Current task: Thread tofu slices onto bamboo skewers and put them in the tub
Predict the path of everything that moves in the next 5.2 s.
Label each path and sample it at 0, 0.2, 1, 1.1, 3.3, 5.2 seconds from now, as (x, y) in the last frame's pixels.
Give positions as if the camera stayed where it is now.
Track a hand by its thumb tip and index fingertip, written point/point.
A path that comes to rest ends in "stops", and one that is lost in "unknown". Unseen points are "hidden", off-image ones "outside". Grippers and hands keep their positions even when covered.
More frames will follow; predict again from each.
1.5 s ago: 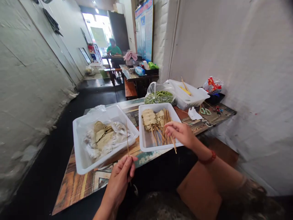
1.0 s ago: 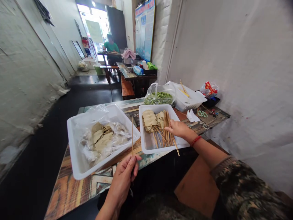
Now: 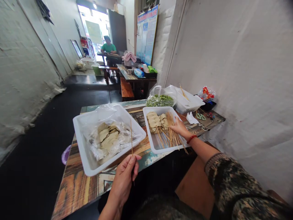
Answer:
left hand: (137, 156)/(141, 159) (138, 155)/(141, 158) (137, 155)/(140, 159) (137, 155)/(140, 159) (138, 153)/(141, 157) (141, 149)/(143, 153)

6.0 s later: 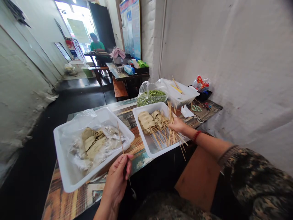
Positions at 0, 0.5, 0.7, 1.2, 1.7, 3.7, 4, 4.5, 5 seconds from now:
single bamboo skewer: (123, 149) (120, 149) (119, 149) (116, 151) (116, 151) hidden hidden hidden hidden
bundle of bamboo skewers: (167, 128) (165, 129) (165, 128) (166, 128) (164, 129) (192, 99) (206, 92) (216, 83) (191, 96)
left hand: (129, 155)/(133, 158) (126, 154)/(131, 158) (124, 155)/(129, 158) (121, 156)/(127, 158) (121, 157)/(127, 159) (189, 104)/(190, 103) (164, 111)/(162, 112) (149, 132)/(146, 131) (154, 133)/(152, 131)

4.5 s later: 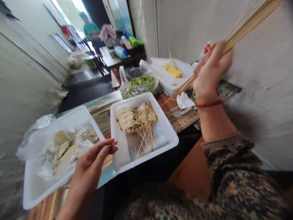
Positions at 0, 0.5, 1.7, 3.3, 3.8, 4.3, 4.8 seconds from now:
bundle of bamboo skewers: (217, 55) (181, 82) hidden hidden hidden hidden hidden
left hand: (107, 146)/(110, 141) (115, 146)/(117, 141) (131, 150)/(134, 146) (130, 155)/(133, 151) (143, 177)/(143, 155) (146, 167)/(147, 157) (145, 168)/(146, 158)
right hand: (233, 28)/(217, 41) (172, 80)/(173, 80) (154, 109)/(153, 110) (165, 94)/(167, 90) (160, 99)/(162, 95) (141, 111)/(142, 107) (139, 110)/(140, 107)

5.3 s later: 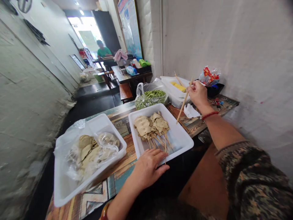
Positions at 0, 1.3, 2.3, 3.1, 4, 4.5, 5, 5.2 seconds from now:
skewer threaded with tofu slices: hidden hidden hidden (158, 123) (156, 114) (128, 140) (118, 154) (114, 161)
left hand: (169, 167)/(169, 157) (169, 168)/(167, 155) (162, 172)/(162, 160) (146, 134)/(148, 128) (145, 135)/(147, 129) (107, 133)/(119, 128) (93, 149)/(103, 143) (85, 153)/(101, 146)
right hand: (187, 88)/(187, 85) (153, 118)/(153, 115) (107, 122)/(101, 123) (161, 125)/(162, 123) (163, 124)/(164, 128) (143, 154)/(144, 158) (136, 174)/(137, 179) (135, 179)/(136, 181)

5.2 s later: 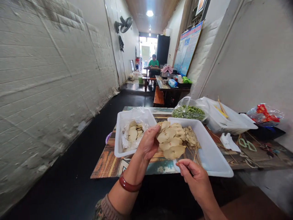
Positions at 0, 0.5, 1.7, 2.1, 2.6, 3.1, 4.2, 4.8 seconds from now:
skewer threaded with tofu slices: (170, 141) (165, 143) (167, 138) (165, 141) (166, 142) (165, 143) (187, 126) (197, 128)
left hand: (161, 125)/(166, 126) (161, 128)/(163, 128) (170, 142)/(171, 139) (158, 126)/(161, 126) (159, 128)/(162, 127) (160, 128)/(164, 127) (172, 144)/(172, 145) (171, 144)/(172, 145)
right hand: (179, 164)/(176, 167) (174, 164)/(170, 167) (175, 163)/(171, 166) (176, 167)/(172, 172) (176, 167)/(172, 171) (175, 170)/(171, 173) (194, 138)/(191, 142) (205, 142)/(203, 146)

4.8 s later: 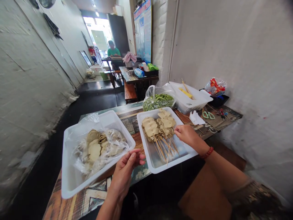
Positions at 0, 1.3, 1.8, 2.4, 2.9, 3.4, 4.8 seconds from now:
single bamboo skewer: (168, 152) (179, 141) (188, 150) (191, 151) (147, 142) (150, 138) (150, 139)
left hand: (137, 152)/(141, 151) (131, 161)/(136, 157) (133, 159)/(137, 156) (139, 157)/(143, 154) (153, 157)/(154, 164) (155, 155)/(156, 165) (156, 155)/(157, 163)
right hand: (176, 131)/(175, 135) (177, 137)/(179, 143) (181, 143)/(182, 147) (180, 139)/(180, 132) (169, 137)/(168, 137) (172, 134)/(172, 130) (174, 142)/(174, 136)

